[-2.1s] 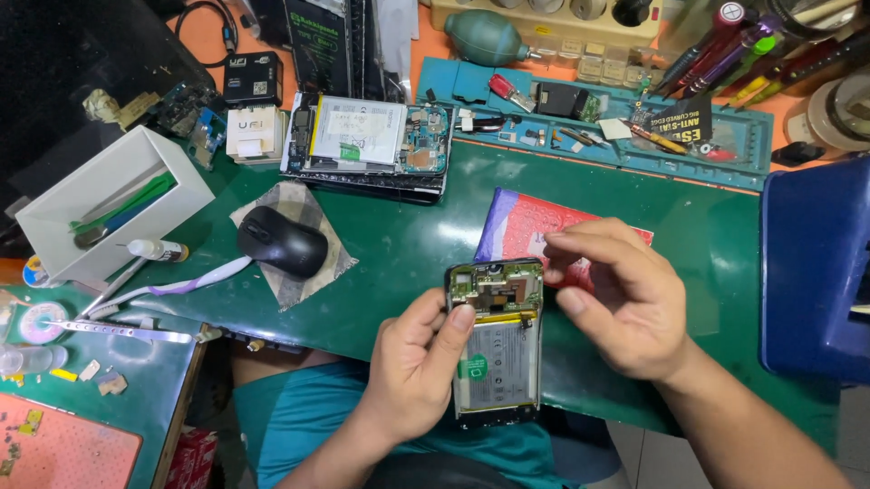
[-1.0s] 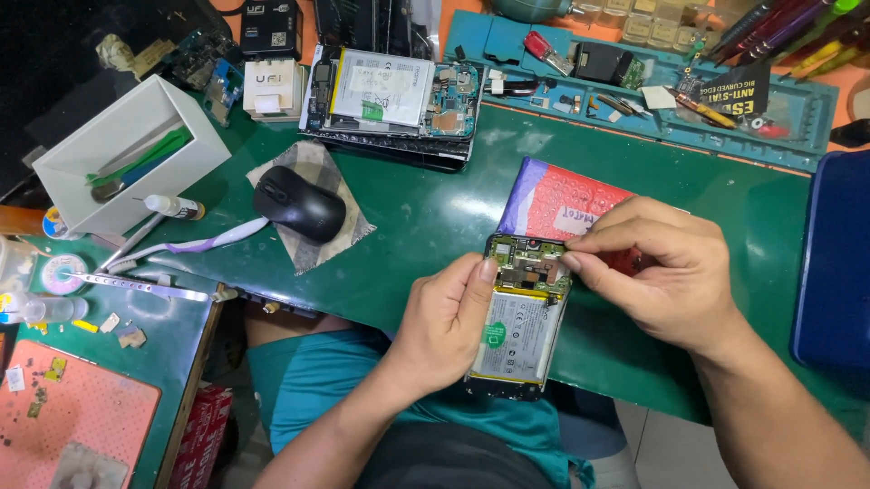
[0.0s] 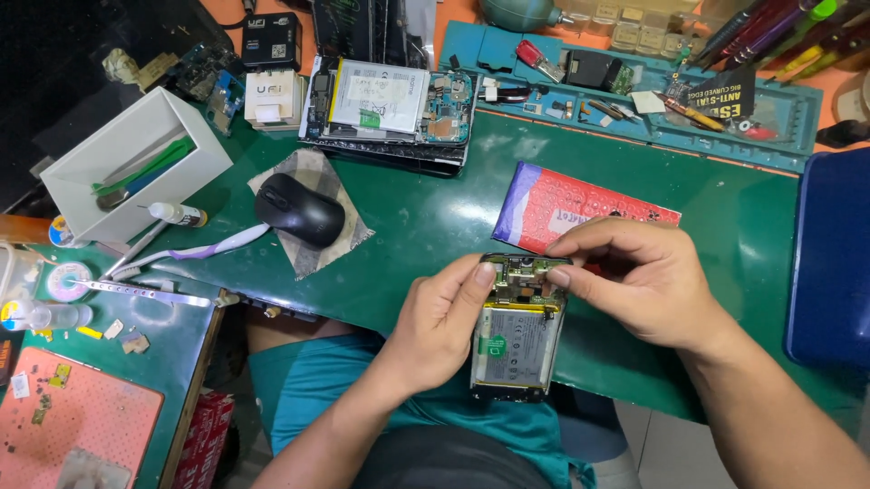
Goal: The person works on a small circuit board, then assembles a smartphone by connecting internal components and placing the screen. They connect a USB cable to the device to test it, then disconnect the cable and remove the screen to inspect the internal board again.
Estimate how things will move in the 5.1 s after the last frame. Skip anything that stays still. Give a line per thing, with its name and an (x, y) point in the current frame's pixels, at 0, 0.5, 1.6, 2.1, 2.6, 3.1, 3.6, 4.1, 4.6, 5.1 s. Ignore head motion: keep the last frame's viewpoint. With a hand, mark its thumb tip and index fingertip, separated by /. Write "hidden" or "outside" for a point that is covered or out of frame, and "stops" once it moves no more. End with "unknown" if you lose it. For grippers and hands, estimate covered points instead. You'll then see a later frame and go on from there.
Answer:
black smartphone with open back: (518, 326) (527, 329) (498, 300) (489, 305) (499, 315) (489, 319) (487, 323) (489, 320) (488, 319) (481, 329)
left hand: (490, 269)/(499, 302) (510, 288)/(514, 281) (483, 275)/(486, 221) (446, 293)/(457, 226) (464, 313)/(475, 237) (466, 316)/(467, 241) (450, 334)/(460, 249) (457, 338)/(464, 247) (465, 338)/(463, 251) (470, 337)/(459, 247)
right hand: (556, 278)/(555, 252) (555, 274)/(549, 242) (507, 351)/(489, 299) (534, 339)/(518, 272) (530, 334)/(518, 275) (521, 339)/(502, 287) (545, 369)/(517, 295) (526, 379)/(506, 302) (515, 371)/(503, 301) (536, 378)/(504, 296)

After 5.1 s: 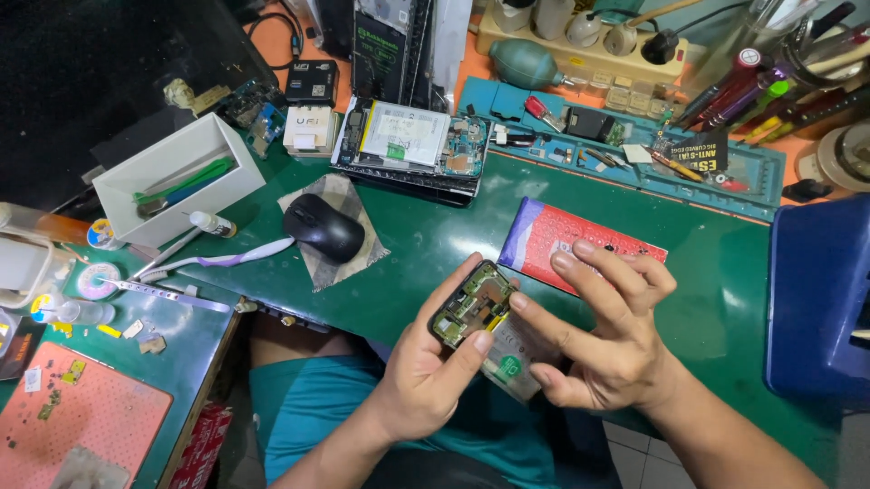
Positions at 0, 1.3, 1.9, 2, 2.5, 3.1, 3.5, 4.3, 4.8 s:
black smartphone with open back: (495, 331) (516, 298) (581, 284) (592, 273) (573, 258) (554, 266) (548, 257) stops
left hand: (486, 337)/(478, 260) (470, 301)/(477, 300) (585, 253)/(586, 241) (598, 235)/(598, 225) (584, 221)/(580, 212) (567, 219)/(563, 217) (558, 210)/(556, 217) (562, 220)/(558, 221) (560, 219)/(556, 223)
right hand: (542, 376)/(516, 305) (532, 360)/(525, 254) (600, 289)/(550, 234) (608, 275)/(563, 220) (594, 265)/(551, 227) (582, 273)/(547, 252) (581, 257)/(534, 220) (579, 255)/(529, 234) (577, 253)/(527, 238)

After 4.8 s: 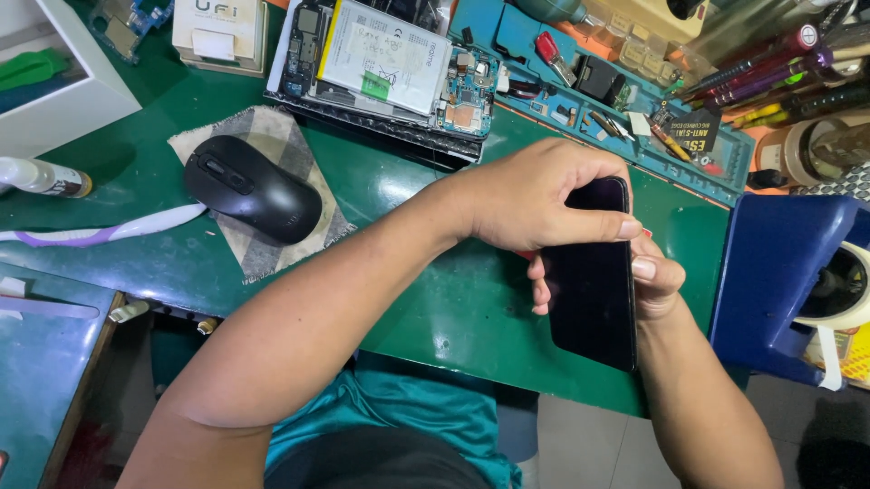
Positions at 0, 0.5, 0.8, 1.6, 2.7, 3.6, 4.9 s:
black smartphone with open back: (591, 273) (591, 274) (592, 275) (591, 277) (594, 283) (601, 286) (629, 220)
left hand: (638, 232)/(614, 228) (633, 231)/(616, 228) (635, 231)/(617, 230) (635, 234)/(614, 232) (640, 253)/(618, 244) (642, 249)/(632, 251) (615, 179)/(598, 167)
right hand: (631, 267)/(546, 230) (630, 266)/(546, 219) (631, 266)/(547, 218) (631, 268)/(547, 225) (624, 286)/(557, 226) (636, 285)/(555, 249) (800, 422)/(783, 414)

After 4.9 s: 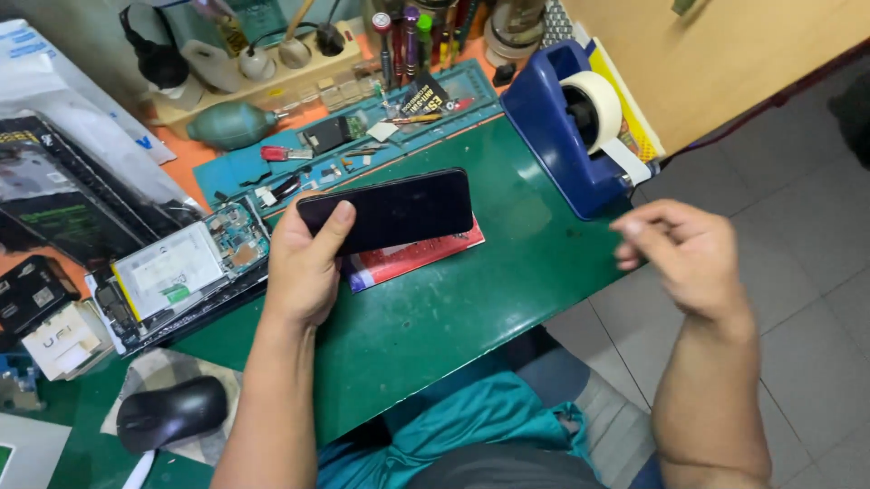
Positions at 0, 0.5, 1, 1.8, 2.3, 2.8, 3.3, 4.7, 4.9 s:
black smartphone with open back: (387, 213) (382, 213) (373, 207) (365, 265) (358, 264) (349, 257) (349, 244) (364, 235) (357, 208)
braided multi-head USB cable with blue LED: hidden (704, 138) (751, 142) (710, 148) (681, 171) (601, 136) (613, 157) (644, 102) (637, 109)
left hand: (345, 206)/(336, 205) (330, 209)/(323, 221) (317, 207)/(318, 207) (297, 233)/(319, 225) (298, 228)/(307, 235) (282, 225)/(291, 234) (272, 221)/(284, 226) (306, 211)/(318, 216) (301, 200)/(313, 205)
right hand: (625, 224)/(616, 227) (666, 182)/(667, 187) (703, 232)/(690, 246) (721, 236)/(734, 241) (612, 247)/(592, 240) (514, 242)/(513, 221) (479, 291)/(466, 255) (444, 215)/(454, 188) (442, 176)/(452, 162)

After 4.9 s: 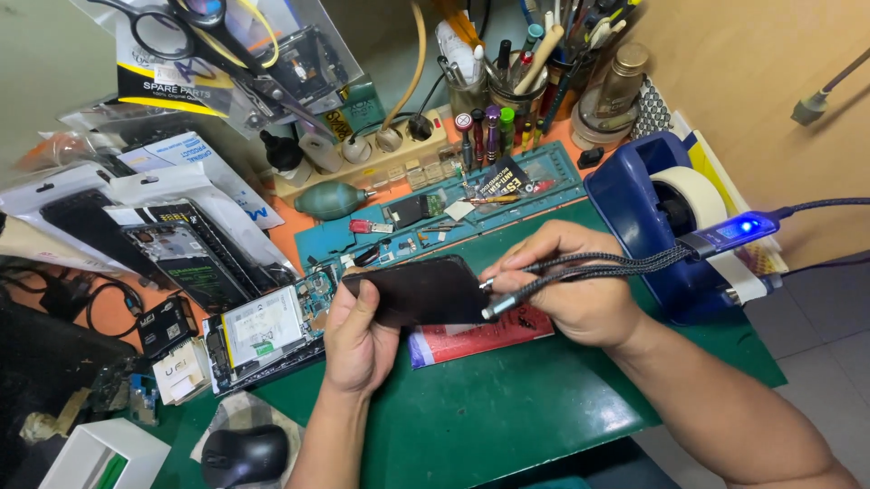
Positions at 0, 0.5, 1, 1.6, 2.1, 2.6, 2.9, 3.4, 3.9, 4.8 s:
black smartphone with open back: (416, 292) (415, 276) (416, 269) (426, 265) (427, 265) (425, 269) (434, 287) (444, 296) (445, 299) (439, 283)
braided multi-head USB cable with blue LED: (720, 236) (697, 229) (692, 237) (699, 228) (700, 229) (701, 232) (703, 247) (698, 244) (698, 246) (712, 244)
left hand: (366, 281)/(377, 287) (366, 276)/(368, 283) (365, 270)/(367, 275) (395, 284)/(381, 268) (397, 287)/(382, 266) (395, 291)/(379, 272) (401, 313)/(385, 312) (398, 318)/(376, 303) (399, 320)/(383, 304) (398, 309)/(380, 300)
right hand: (496, 280)/(508, 266) (493, 240)/(504, 232) (487, 247)/(494, 224) (495, 232)/(500, 205) (499, 234)/(505, 206) (500, 247)/(505, 219) (502, 283)/(501, 256) (521, 287)/(518, 263) (522, 291)/(519, 268) (508, 275)/(510, 243)

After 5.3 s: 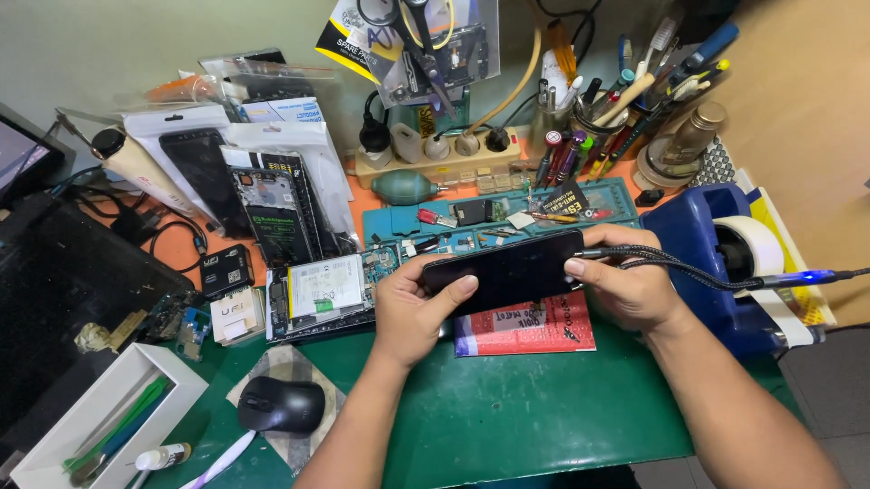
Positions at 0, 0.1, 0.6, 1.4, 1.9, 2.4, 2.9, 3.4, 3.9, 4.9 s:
black smartphone with open back: (506, 273) (505, 272) (507, 268) (509, 270) (508, 270) (507, 273) (510, 273) (524, 277) (531, 285) (532, 301)
left hand: (473, 280)/(457, 260) (475, 278)/(458, 256) (461, 261)/(455, 248) (474, 279)/(460, 256) (471, 283)/(459, 261) (472, 278)/(461, 257) (475, 279)/(460, 254) (488, 297)/(479, 294) (489, 298)/(469, 269) (478, 291)/(478, 276)
right hand: (568, 265)/(570, 250) (568, 264)/(570, 249) (579, 230)/(568, 241) (608, 230)/(582, 237) (603, 229)/(570, 241) (601, 238)/(574, 240) (594, 247)/(576, 244) (571, 282)/(569, 268) (583, 302)/(589, 281) (587, 309)/(589, 292)

